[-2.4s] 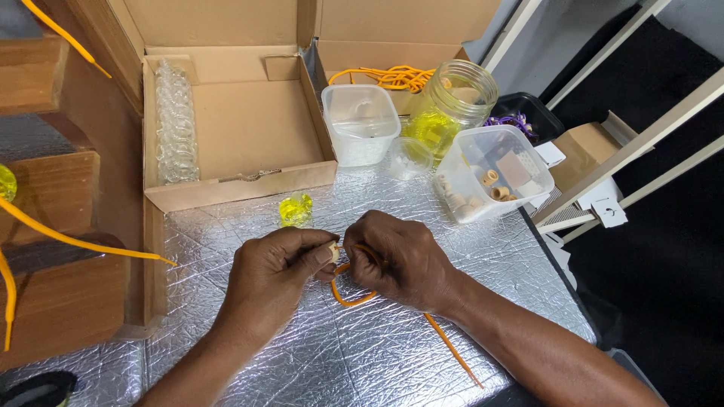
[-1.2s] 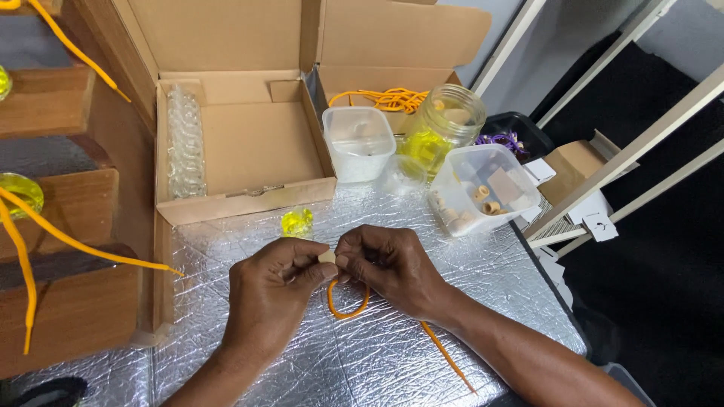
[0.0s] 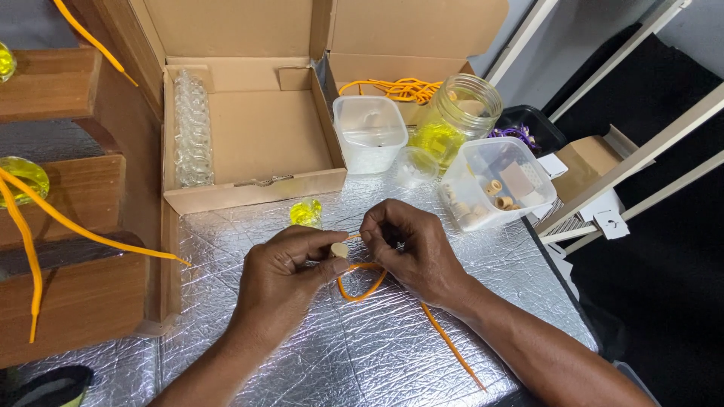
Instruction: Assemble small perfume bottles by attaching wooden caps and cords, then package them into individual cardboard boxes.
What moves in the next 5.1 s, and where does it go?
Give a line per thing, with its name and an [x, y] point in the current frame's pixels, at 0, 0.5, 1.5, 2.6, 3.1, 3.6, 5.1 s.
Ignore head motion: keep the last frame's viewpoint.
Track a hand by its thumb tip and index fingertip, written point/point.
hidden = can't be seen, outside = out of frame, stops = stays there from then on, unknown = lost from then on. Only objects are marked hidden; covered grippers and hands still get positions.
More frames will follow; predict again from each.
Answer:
orange cord: [360, 297] [358, 302] [353, 298] [354, 297] [366, 299] [463, 346] [392, 313]
ribbed wooden cap: [339, 251] [333, 253] [339, 251] [334, 244] [347, 255] [356, 275] hidden
left hand: [348, 267]/[346, 232] [352, 274]/[334, 248] [344, 260]/[343, 243] [339, 257]/[338, 240] [370, 287]/[340, 225] [396, 305]/[372, 280] [354, 294]/[370, 294]
right hand: [369, 237]/[366, 241] [367, 256]/[361, 257] [358, 253]/[356, 254] [346, 252]/[340, 237] [349, 252]/[342, 253] [367, 273]/[347, 269] [492, 185]/[476, 177]

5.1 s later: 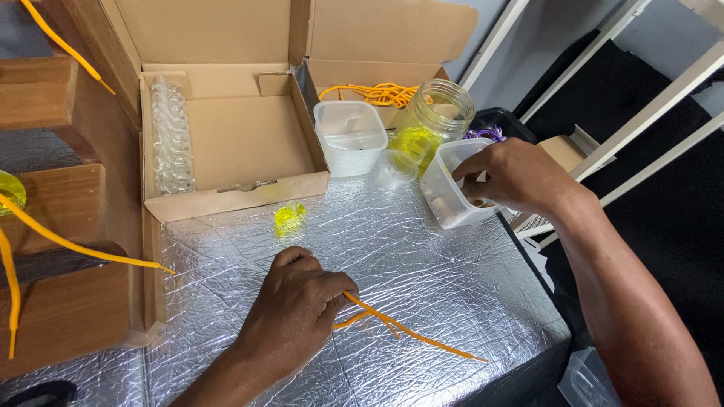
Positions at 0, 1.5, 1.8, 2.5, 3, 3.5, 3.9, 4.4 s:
orange cord: [379, 315] [374, 312] [373, 310] [369, 308] [368, 299] [368, 300] [358, 312] [348, 311]
ribbed wooden cap: hidden [343, 266] [341, 260] [337, 265] [328, 268] [344, 289] [328, 263] [321, 257]
left hand: [341, 298]/[357, 297] [346, 277]/[351, 257] [349, 274]/[351, 257] [343, 279]/[352, 243] [337, 277]/[344, 250] [353, 303]/[353, 282] [340, 282]/[343, 249] [328, 267]/[332, 233]
right hand: [470, 186]/[455, 179] [360, 295]/[359, 279] [368, 258]/[374, 242] [364, 242]/[351, 234] [393, 253]/[378, 251] [419, 195]/[420, 187] [413, 222]/[413, 219] [361, 246]/[360, 247]

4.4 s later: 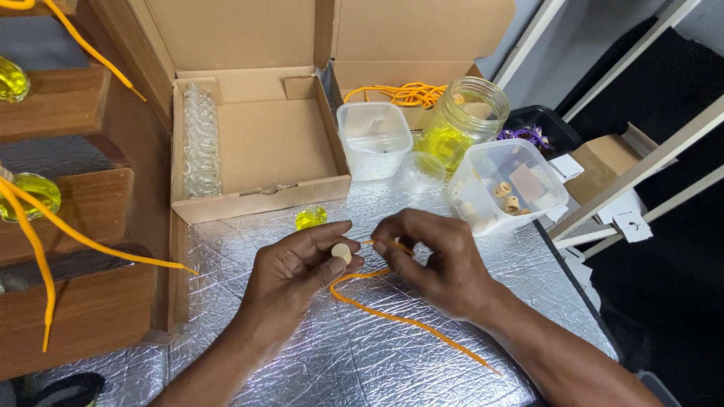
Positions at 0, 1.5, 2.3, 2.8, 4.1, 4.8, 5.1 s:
orange cord: [364, 308] [353, 320] stops
left hand: [347, 264]/[352, 230] [355, 272]/[345, 247] [356, 274]/[346, 251] [355, 270]/[346, 246] [345, 257]/[343, 244] [347, 259]/[342, 247] [333, 254]/[337, 245]
right hand: [379, 243]/[377, 244] [368, 256]/[359, 254] [367, 262]/[362, 264] [363, 260]/[354, 245] [358, 259]/[344, 243] [359, 260]/[343, 220] [361, 261]/[344, 221]

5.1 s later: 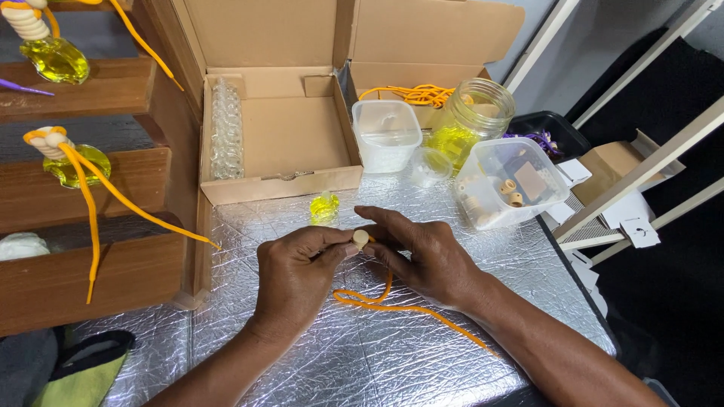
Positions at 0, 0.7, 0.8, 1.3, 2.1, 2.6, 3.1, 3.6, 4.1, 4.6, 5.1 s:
orange cord: [368, 305] [370, 306] [372, 307] [364, 296] [451, 210] [439, 179] [373, 249] [388, 237] [397, 229] [373, 270] [373, 263]
ribbed wooden cap: [360, 239] [362, 242] [362, 244] [381, 227] [461, 165] [467, 168] [389, 241] [408, 214] [422, 200] [382, 236] [392, 201]
left hand: [348, 243]/[352, 234] [345, 246]/[353, 242] [344, 246]/[352, 244] [348, 253]/[352, 248] [345, 262]/[350, 258] [351, 271]/[354, 270] [379, 262]/[372, 254] [377, 271]/[372, 276] [381, 278]/[370, 287] [399, 282]/[412, 291] [381, 259]/[403, 275]
right hand: [374, 250]/[359, 211] [373, 244]/[359, 227] [371, 244]/[359, 229] [381, 233]/[373, 223] [455, 168]/[456, 156] [460, 174]/[461, 155] [389, 254]/[382, 230] [402, 226]/[401, 205] [417, 212]/[415, 189] [385, 249]/[375, 226] [389, 214]/[387, 194]

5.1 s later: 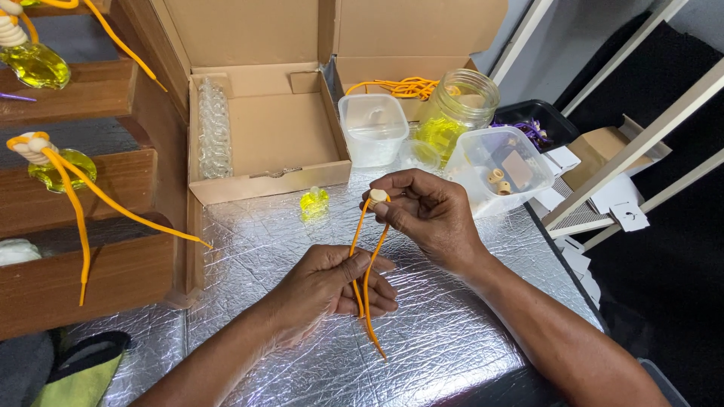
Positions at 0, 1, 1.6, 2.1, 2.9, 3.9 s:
orange cord: [362, 260] [351, 245] [351, 300] [347, 303] [350, 306] [240, 220]
ribbed wooden cap: [378, 198] [394, 176] [364, 237] [349, 236] [354, 234] [208, 158]
left hand: [369, 255]/[393, 270] [358, 248]/[369, 262] [363, 254]/[359, 208] [354, 247]/[353, 225] [356, 242]/[360, 217] [219, 165]/[211, 142]
right hand: [375, 210]/[373, 191] [389, 184]/[390, 170] [371, 246]/[367, 219] [363, 236]/[360, 237] [346, 268]/[325, 210] [438, 343]/[434, 347]

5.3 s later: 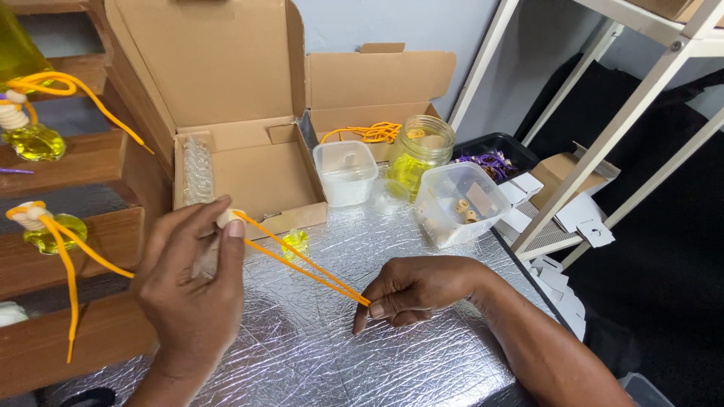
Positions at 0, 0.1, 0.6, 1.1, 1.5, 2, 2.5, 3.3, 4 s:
orange cord: [305, 265] [303, 272] [315, 267] [347, 289] [339, 278] [345, 279] [343, 280] [340, 284] [344, 293]
ribbed wooden cap: [227, 218] [249, 227] hidden hidden hidden hidden hidden hidden hidden
left hand: [230, 222]/[223, 200] [245, 229]/[244, 207] [245, 279]/[242, 281] [349, 301]/[350, 296] [331, 290]/[343, 283] [339, 293]/[345, 285] [337, 289]/[344, 292] [337, 291]/[347, 295] [339, 299]/[337, 324]
right hand: [370, 313]/[354, 332] [368, 304]/[351, 318] [368, 256]/[365, 267] [352, 292]/[353, 291] [352, 282]/[347, 268] [356, 281]/[350, 258] [357, 281]/[346, 272] [348, 281]/[337, 277] [436, 199]/[419, 193]

